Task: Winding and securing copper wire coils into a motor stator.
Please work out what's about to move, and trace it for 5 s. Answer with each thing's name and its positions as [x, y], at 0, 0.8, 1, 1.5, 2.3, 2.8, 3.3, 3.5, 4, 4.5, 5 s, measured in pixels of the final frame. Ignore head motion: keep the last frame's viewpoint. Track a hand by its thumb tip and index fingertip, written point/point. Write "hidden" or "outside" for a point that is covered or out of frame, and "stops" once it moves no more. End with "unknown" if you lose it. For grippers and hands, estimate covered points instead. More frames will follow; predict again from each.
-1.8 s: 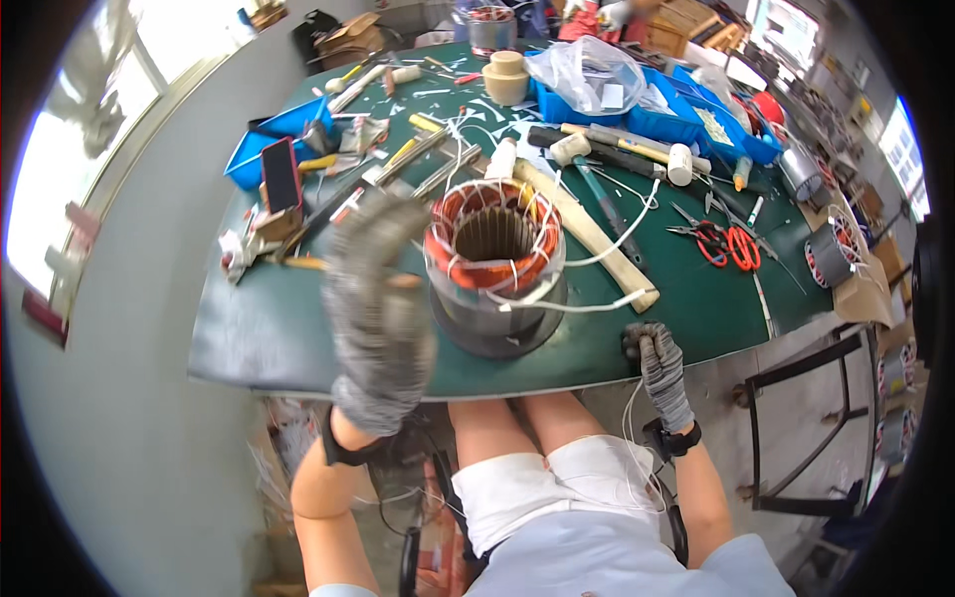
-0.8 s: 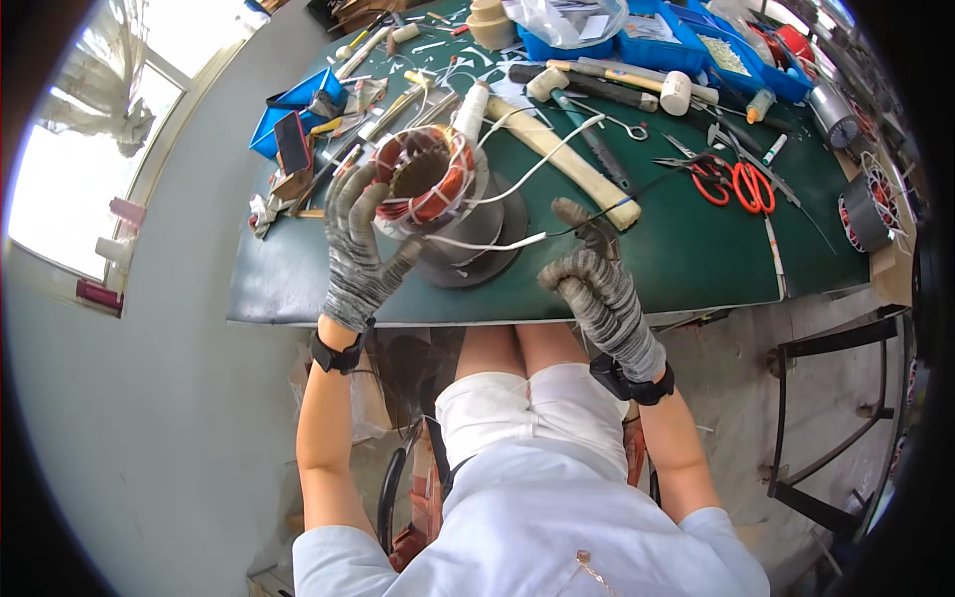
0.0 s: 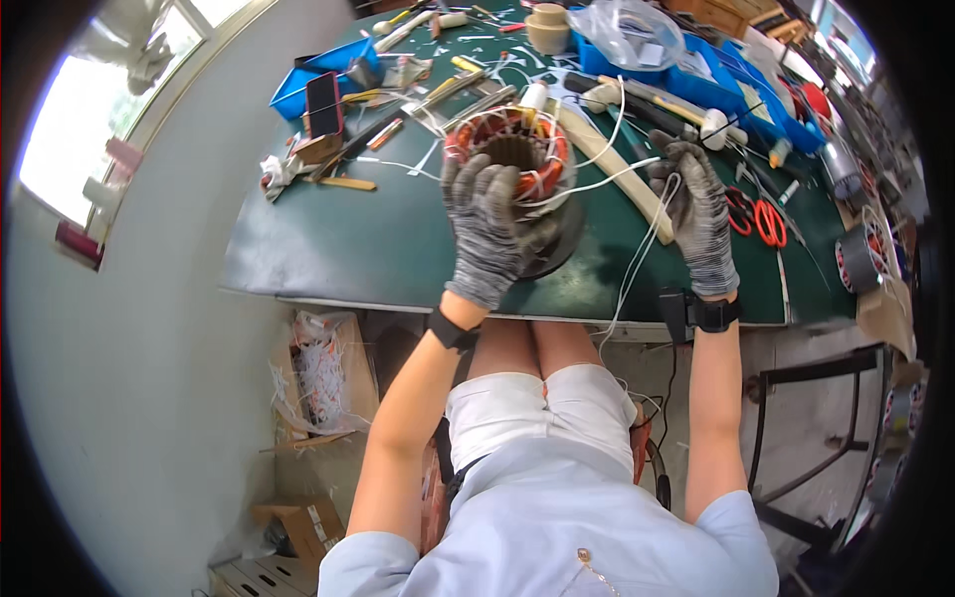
motor stator with copper windings: [509, 172] [481, 178] [475, 176] [481, 182] [513, 162] [512, 165] [493, 173] stops
white lacing cord: [637, 261] [624, 241] [620, 237] [611, 225] [596, 259] [606, 240] [633, 309] [595, 249] [599, 276] [593, 276] [586, 277]
left hand: [554, 222]/[515, 171] [503, 234]/[486, 152] [520, 212]/[511, 158] [508, 218]/[498, 177] [559, 215]/[566, 174] [555, 204]/[543, 158] [520, 205]/[510, 171] [519, 208]/[510, 172] [522, 206]/[509, 178] [521, 202]/[519, 158] [521, 204]/[525, 162]
right hand: [688, 158]/[671, 151] [627, 314]/[625, 308] [625, 310]/[625, 302] [609, 132]/[586, 123] [618, 164]/[603, 151] [601, 126]/[588, 119] [618, 205]/[599, 199] [572, 161]/[556, 152] [575, 181]/[564, 166] [564, 216]/[565, 209] [569, 203]/[558, 201]

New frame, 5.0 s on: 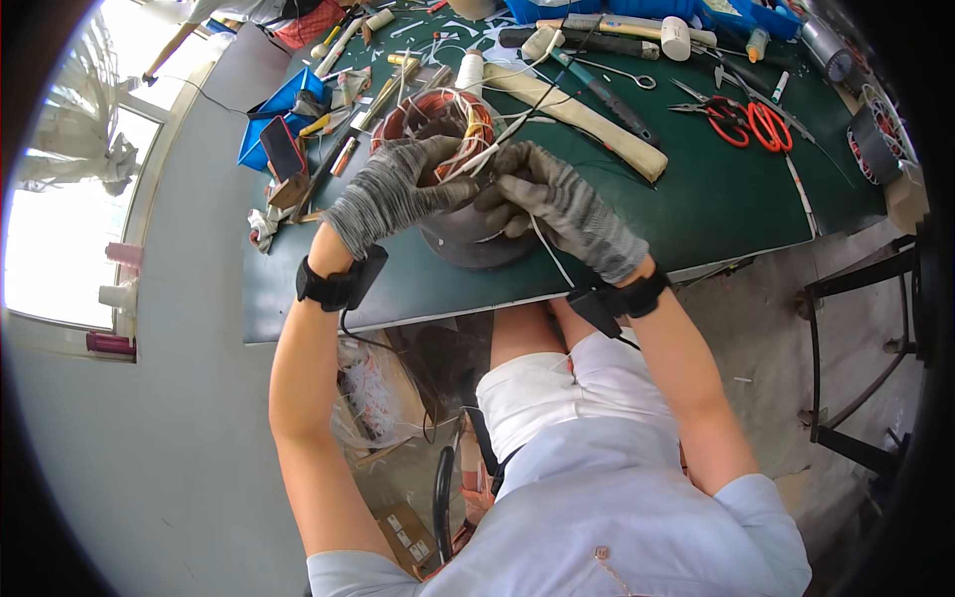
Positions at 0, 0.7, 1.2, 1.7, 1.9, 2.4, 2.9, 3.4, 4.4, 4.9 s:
white lacing cord: [549, 251] [519, 247] [519, 247] [611, 239] [561, 240] [606, 256] [564, 268] [626, 247] [585, 232] [552, 222]
left hand: [465, 192]/[461, 146] [475, 179]/[413, 113] [488, 170]/[412, 113] [502, 184]/[473, 129] [501, 199]/[479, 140] [442, 213]/[403, 165] [454, 204]/[442, 197] [460, 187]/[446, 187] [475, 230]/[483, 207] [507, 203]/[502, 186]
right hand: [502, 179]/[495, 178] [583, 220]/[562, 203] [571, 187]/[550, 156] [761, 357]/[760, 349] [632, 221]/[616, 205] [743, 358]/[740, 362] [692, 268]/[687, 253] [719, 339]/[719, 322] [679, 277]/[673, 263] [599, 257]/[580, 267]

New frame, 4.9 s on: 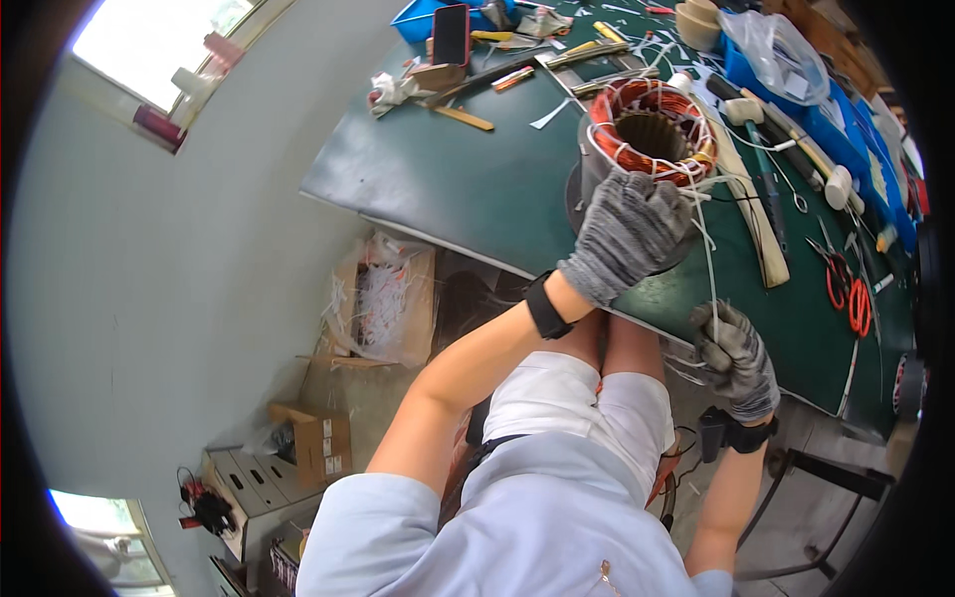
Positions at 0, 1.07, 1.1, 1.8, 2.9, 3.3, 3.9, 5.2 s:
white lacing cord: [710, 269] [704, 254] [702, 253] [706, 243] [681, 270] [647, 317] [612, 283] [690, 281]
left hand: [667, 223]/[673, 206] [629, 257]/[658, 244] [627, 277]/[657, 265] [702, 237]/[691, 163] [684, 309]/[687, 294] [670, 285]/[673, 279] [719, 563]/[768, 526] [631, 182]/[640, 149]
right hand: [719, 320]/[693, 317] [712, 322]/[684, 325] [705, 319]/[683, 319] [701, 267]/[706, 247] [698, 316]/[687, 302] [711, 428]/[718, 415] [793, 412]/[801, 416] [702, 180]/[699, 159]

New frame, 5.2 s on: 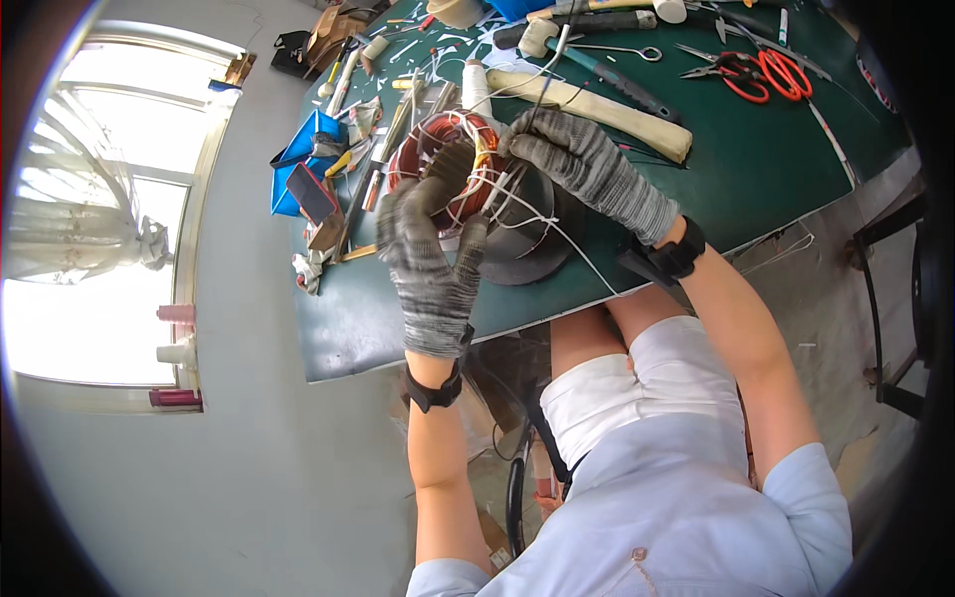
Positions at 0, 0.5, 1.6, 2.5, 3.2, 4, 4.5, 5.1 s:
left hand: [471, 221]/[449, 194] [475, 226]/[451, 200] [497, 237]/[469, 204] [477, 265]/[466, 185] [451, 245]/[461, 191] [482, 223]/[464, 200] [490, 217]/[467, 199] [503, 195]/[477, 180]
right hand: [525, 156]/[509, 140] [529, 163]/[516, 151] [544, 164]/[538, 175] [577, 270]/[571, 282] [575, 233]/[568, 253] [530, 161]/[498, 140] [534, 185]/[550, 159] [601, 164]/[586, 149]

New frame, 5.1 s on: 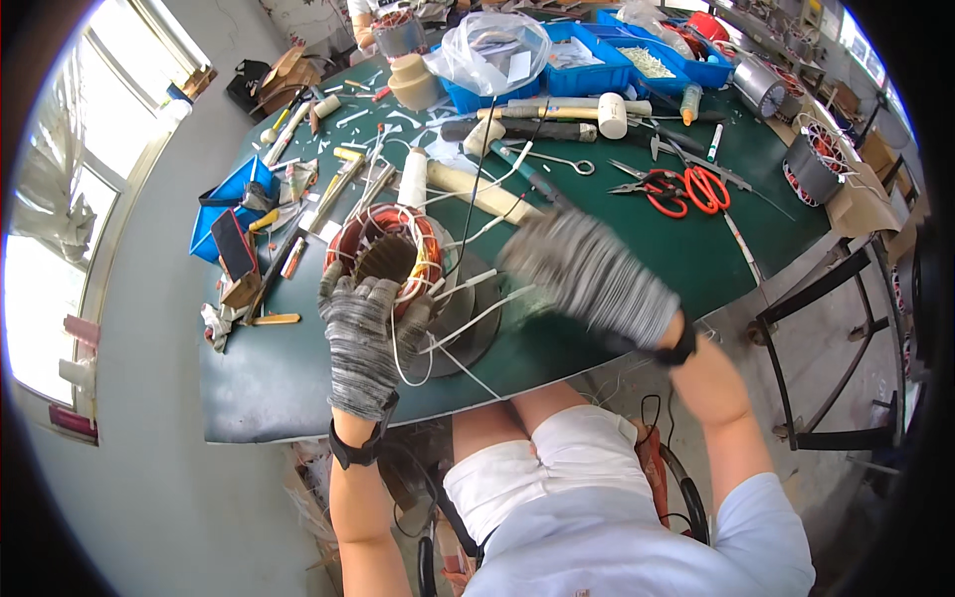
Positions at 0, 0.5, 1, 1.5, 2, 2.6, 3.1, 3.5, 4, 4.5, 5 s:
left hand: [434, 291]/[411, 272] [426, 292]/[405, 274] [425, 292]/[402, 277] [419, 296]/[402, 280] [415, 296]/[399, 280] [414, 302]/[399, 272] [416, 303]/[393, 278] [412, 299]/[389, 275] [368, 297]/[372, 275] [359, 302]/[388, 285] [385, 300]/[366, 280]
right hand: [530, 272]/[519, 257] [551, 192]/[550, 179] [532, 284]/[535, 262] [465, 305]/[449, 293] [446, 286]/[440, 264] [464, 242]/[468, 218] [572, 251]/[568, 218] [497, 309]/[496, 282] [450, 282]/[433, 260] [492, 331]/[472, 322] [446, 300]/[429, 289]

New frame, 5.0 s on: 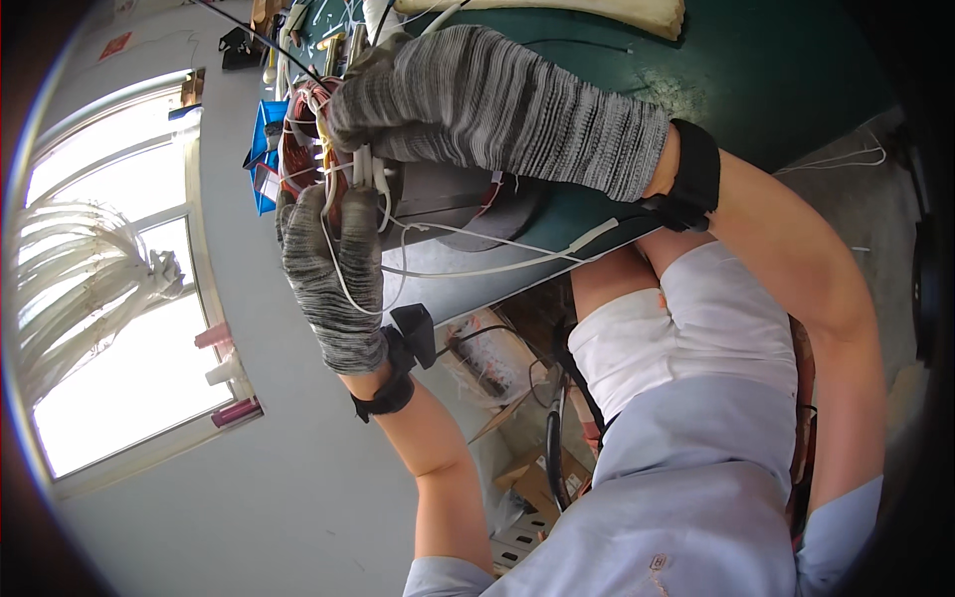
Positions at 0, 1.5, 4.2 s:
motor stator with copper windings: [379, 155] [402, 128] [372, 146]
left hand: [369, 193]/[341, 180] [382, 169]/[354, 145] [403, 180]/[418, 127]
right hand: [434, 161]/[403, 158] [558, 234]/[545, 194] [478, 76]/[485, 76]

